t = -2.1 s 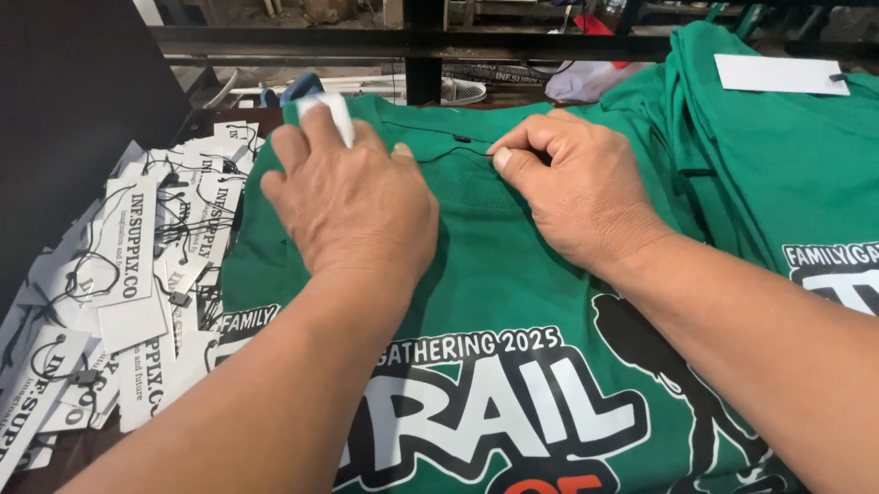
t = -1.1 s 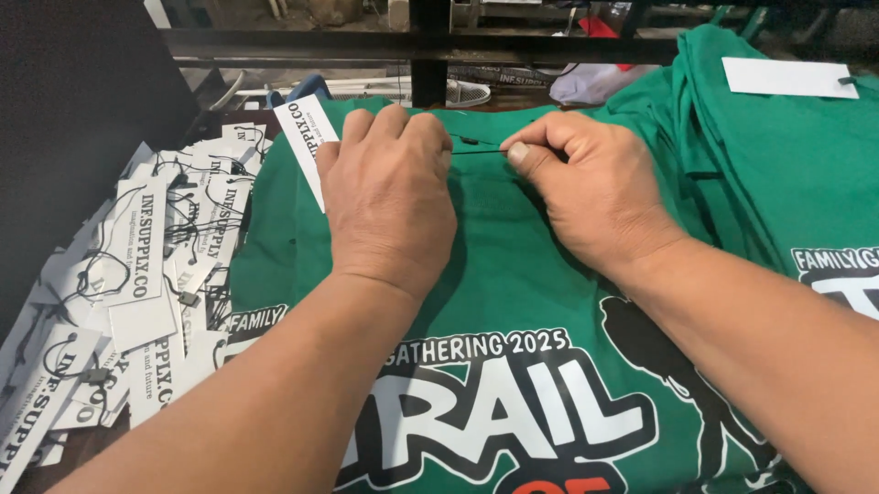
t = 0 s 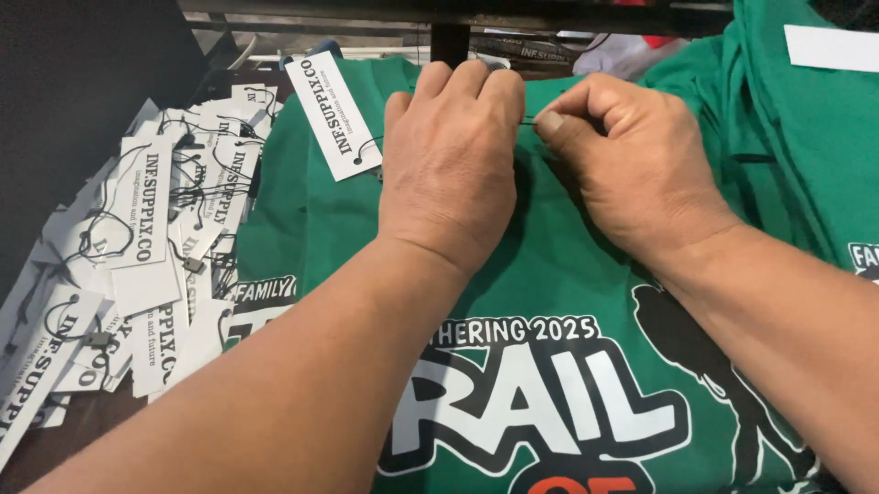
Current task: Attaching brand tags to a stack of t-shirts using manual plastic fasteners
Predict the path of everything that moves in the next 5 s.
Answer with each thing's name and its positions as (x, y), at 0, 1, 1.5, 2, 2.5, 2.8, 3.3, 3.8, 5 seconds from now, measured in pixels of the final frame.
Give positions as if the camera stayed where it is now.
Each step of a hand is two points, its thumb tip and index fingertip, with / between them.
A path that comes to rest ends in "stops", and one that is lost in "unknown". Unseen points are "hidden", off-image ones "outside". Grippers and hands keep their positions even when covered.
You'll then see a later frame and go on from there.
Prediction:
white brand hang tag with black string fastener: (334, 115) (324, 114) (313, 127) (307, 122) (297, 106) stops
left hand: (474, 136)/(497, 128) (447, 125)/(458, 129) (440, 152)/(458, 145) (426, 118)/(445, 122) (441, 103)/(454, 113) (448, 100)/(449, 114) (457, 95)/(456, 122) (451, 102)/(451, 119) (466, 101)/(456, 126)
right hand: (546, 123)/(543, 138) (512, 133)/(512, 107) (513, 149)/(507, 124) (504, 145)/(501, 126) (500, 140)/(502, 128) (504, 144)/(505, 122) (485, 111)/(484, 97) (526, 90)/(519, 87) (480, 115)/(478, 113)

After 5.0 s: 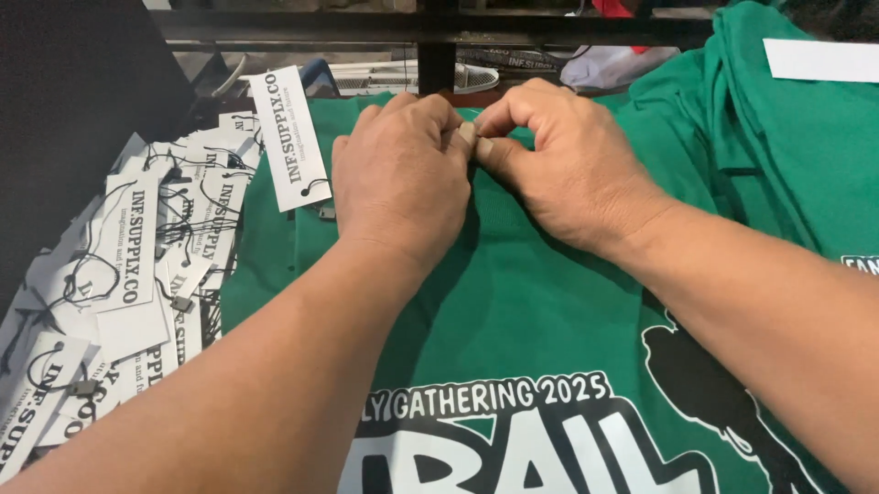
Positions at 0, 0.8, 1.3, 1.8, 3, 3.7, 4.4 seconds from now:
white brand hang tag with black string fastener: (290, 137) (290, 137) (291, 136) (283, 167) stops
left hand: (465, 129)/(455, 154) (472, 137)/(461, 153) (460, 138)/(450, 147) (433, 151)/(452, 149) (438, 136)/(454, 139) (437, 128)/(453, 136) (467, 126)/(465, 144)
right hand: (480, 145)/(477, 142) (488, 142)/(479, 144) (525, 152)/(494, 153) (529, 153)/(503, 151) (520, 130)/(517, 146) (510, 155)/(503, 163) (493, 137)/(494, 145)

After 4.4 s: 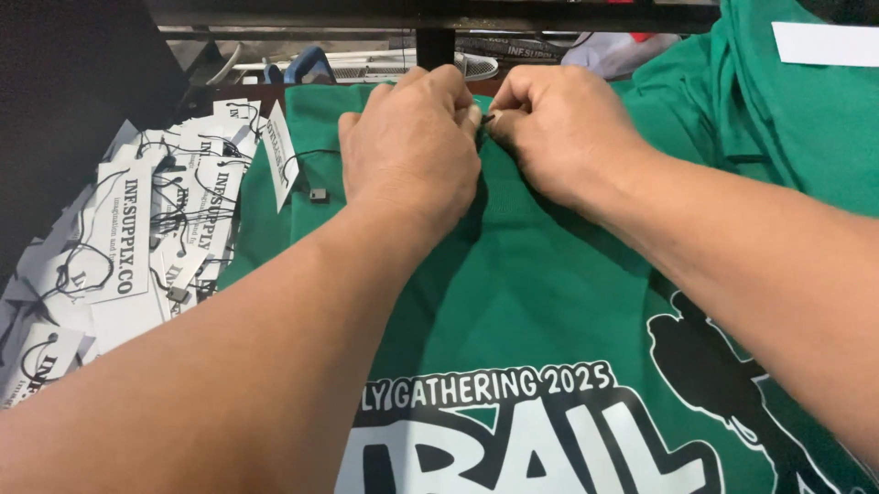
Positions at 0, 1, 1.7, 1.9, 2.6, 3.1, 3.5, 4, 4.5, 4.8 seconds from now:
left hand: (466, 111)/(464, 130) (466, 118)/(470, 148) (440, 92)/(445, 110) (442, 104)/(449, 110) (436, 89)/(447, 104) (443, 86)/(450, 107) (443, 81)/(449, 110) (442, 84)/(446, 108) (445, 87)/(448, 112) (450, 97)/(450, 123)

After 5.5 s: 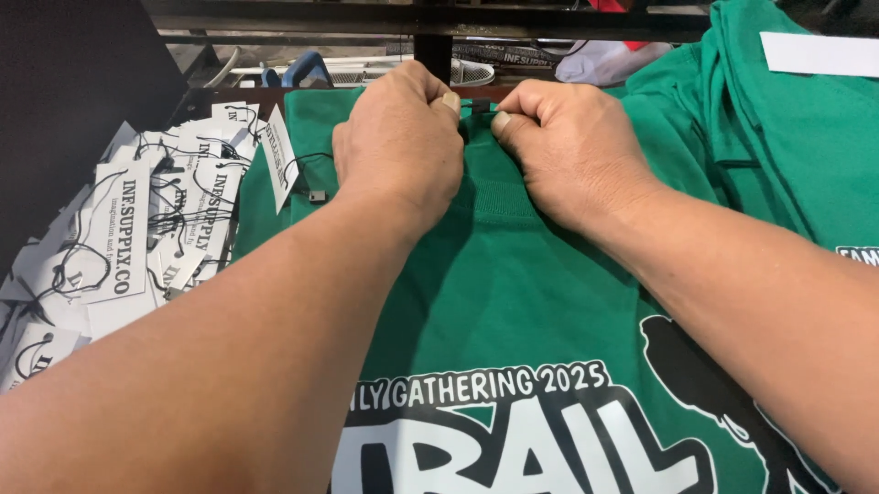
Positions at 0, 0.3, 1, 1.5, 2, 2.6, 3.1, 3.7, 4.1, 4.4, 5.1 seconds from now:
left hand: (442, 96)/(450, 118) (436, 86)/(450, 111) (450, 93)/(454, 125) (417, 95)/(443, 112) (456, 100)/(455, 129) (401, 78)/(410, 89) (423, 95)/(434, 116) (436, 87)/(441, 105) (443, 94)/(451, 117) (461, 102)/(460, 130) (422, 93)/(437, 107)

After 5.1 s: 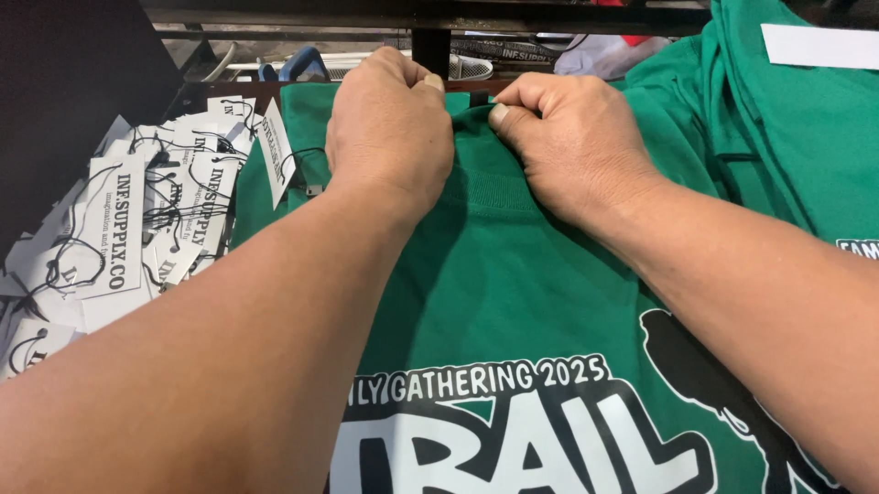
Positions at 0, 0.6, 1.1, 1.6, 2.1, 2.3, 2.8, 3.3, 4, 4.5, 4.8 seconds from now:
white brand hang tag with black string fastener: (276, 151) (277, 152) (278, 152) (276, 150) (277, 147) (276, 147) (274, 142) (274, 113) (276, 153) stops
left hand: (420, 86)/(435, 100) (451, 95)/(453, 122) (423, 105)/(452, 122) (399, 88)/(421, 100) (452, 115)/(450, 111) (448, 106)/(445, 114) (442, 116)/(457, 108) (444, 138)/(462, 119) (431, 97)/(443, 115) (423, 106)/(438, 117) (443, 103)/(449, 122)

